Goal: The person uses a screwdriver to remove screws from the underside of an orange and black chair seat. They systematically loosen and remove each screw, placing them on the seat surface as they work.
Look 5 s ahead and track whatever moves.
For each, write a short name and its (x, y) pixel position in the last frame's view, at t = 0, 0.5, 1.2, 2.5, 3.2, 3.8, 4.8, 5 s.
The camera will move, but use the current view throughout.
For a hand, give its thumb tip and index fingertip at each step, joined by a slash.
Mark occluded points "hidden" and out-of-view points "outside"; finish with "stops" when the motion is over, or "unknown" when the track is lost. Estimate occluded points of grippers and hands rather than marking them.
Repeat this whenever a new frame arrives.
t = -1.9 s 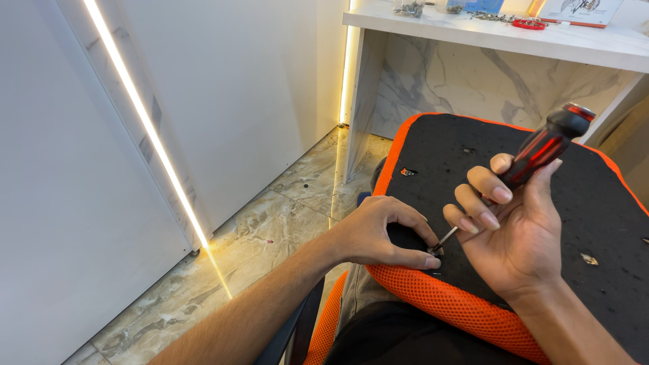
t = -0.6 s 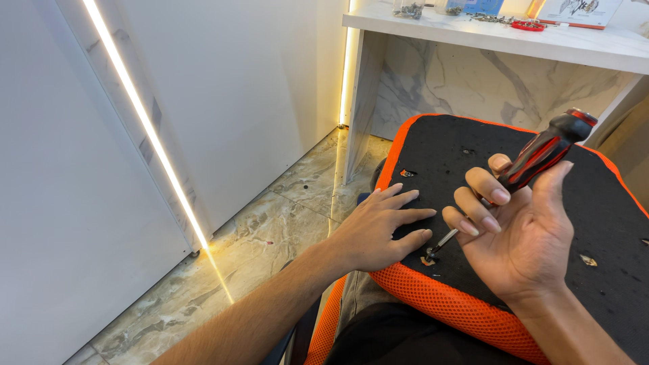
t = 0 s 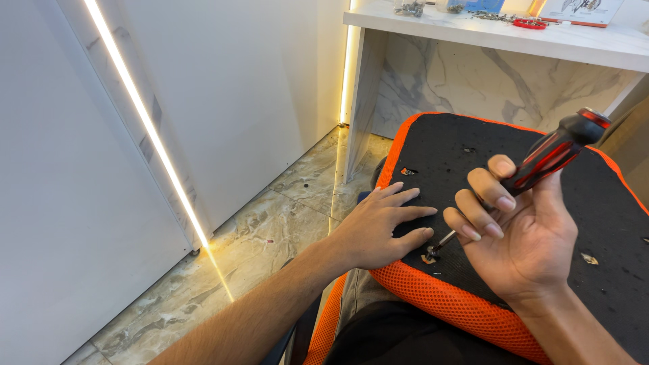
red and black screwdriver: (525, 175) (525, 175) (518, 171) (504, 178) outside outside outside outside
short black screw: (431, 251) (432, 252) (430, 253) hidden (539, 232) stops
left hand: (431, 236)/(432, 213) (431, 237)/(432, 213) (430, 236)/(432, 213) (445, 268)/(434, 257) (483, 242)/(477, 234) (509, 208)/(503, 202) (500, 210)/(509, 199) (510, 213)/(518, 191)
right hand: (566, 151)/(508, 178) (579, 170)/(506, 188) (568, 164)/(496, 178) (549, 161)/(492, 166) outside (648, 238)/outside (636, 239)/outside (637, 225)/outside

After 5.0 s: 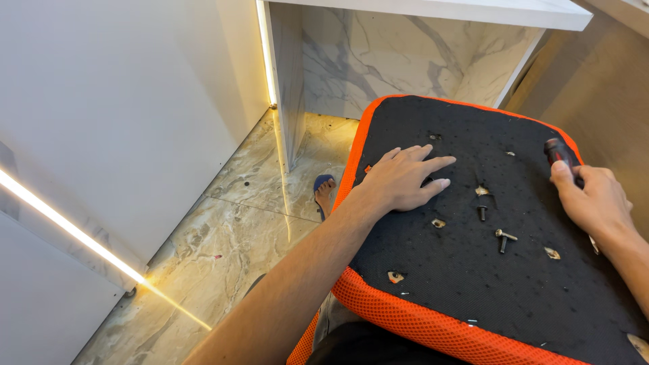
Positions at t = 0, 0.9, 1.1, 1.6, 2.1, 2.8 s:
red and black screwdriver: (570, 180) (565, 173) (559, 171) (544, 162) (535, 150) (553, 171)
left hand: (445, 184)/(450, 159) (463, 179)/(440, 159) (463, 174)/(442, 145) (459, 172)/(436, 144) (453, 166)/(431, 140) (448, 167)/(430, 144)
right hand: (556, 170)/(568, 182) (575, 149)/(551, 163) (569, 145)/(547, 161) (554, 142)/(537, 164) (545, 133)/(540, 143) (569, 157)/(557, 160)

